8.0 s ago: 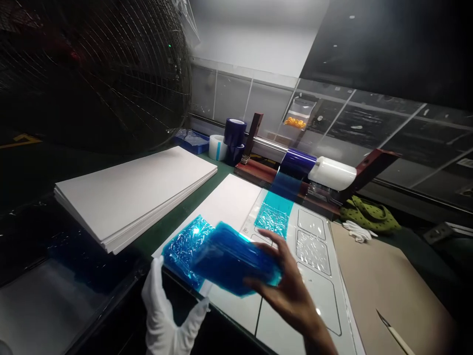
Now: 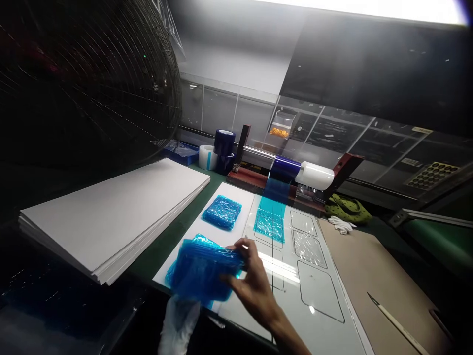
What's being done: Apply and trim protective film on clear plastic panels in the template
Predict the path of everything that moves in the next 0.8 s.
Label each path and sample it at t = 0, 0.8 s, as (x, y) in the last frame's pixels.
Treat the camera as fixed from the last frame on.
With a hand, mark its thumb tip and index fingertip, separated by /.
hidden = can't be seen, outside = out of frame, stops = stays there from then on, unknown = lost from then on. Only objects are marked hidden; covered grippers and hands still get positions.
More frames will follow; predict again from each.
stack of blue-filmed panels: (207, 270) (278, 275)
left hand: (197, 296)/(186, 292) (252, 273)/(232, 257)
right hand: (227, 275)/(236, 249) (292, 290)/(288, 262)

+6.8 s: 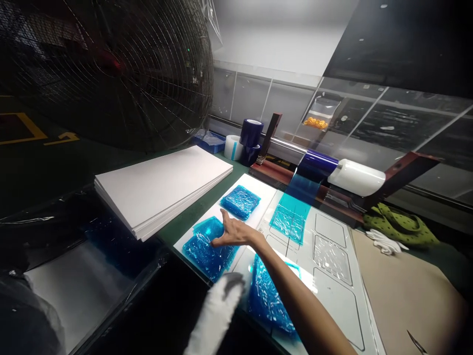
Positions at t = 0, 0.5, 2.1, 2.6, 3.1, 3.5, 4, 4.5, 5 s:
stack of blue-filmed panels: (272, 294) (272, 294) (288, 297) (253, 193) (242, 195) stops
stack of blue-filmed panels: (209, 250) (209, 250) (209, 250) (209, 250) (209, 250) (208, 251) (271, 265) (280, 290) (276, 285)
left hand: (237, 281)/(236, 273) (208, 239)/(206, 230) unknown
right hand: (209, 246)/(221, 208) (226, 248)/(240, 210) (307, 309)/(304, 289) (262, 194)/(262, 195) (259, 191)/(267, 191) (216, 239)/(225, 233) (280, 276)/(276, 265) (326, 321)/(338, 303) (336, 306)/(333, 298)

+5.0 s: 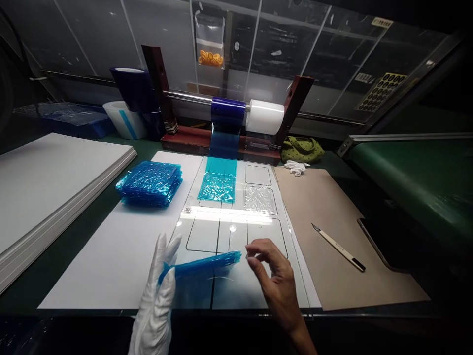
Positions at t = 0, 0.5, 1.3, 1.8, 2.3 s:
left hand: (171, 265)/(165, 237) (172, 268)/(156, 242) (175, 269)/(160, 246) (175, 264)/(158, 242) (175, 266)/(160, 241)
right hand: (249, 257)/(244, 252) (241, 251)/(234, 256) (243, 238)/(235, 238) (241, 261)/(234, 260) (246, 251)/(237, 238)

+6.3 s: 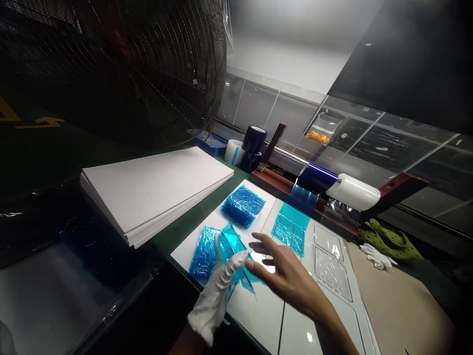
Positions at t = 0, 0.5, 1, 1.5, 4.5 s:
clear panel with blue film: (233, 254) (190, 282) (212, 264) (229, 249) hidden
smooth blue film sheet: hidden (245, 242) (279, 308) (278, 306) (223, 254)
left hand: (241, 250)/(246, 247) (174, 262)/(191, 255) unknown
right hand: (248, 259)/(247, 236) (261, 232)/(258, 230) (285, 274)/(283, 277) (244, 240)/(243, 239) (270, 198)/(269, 194)

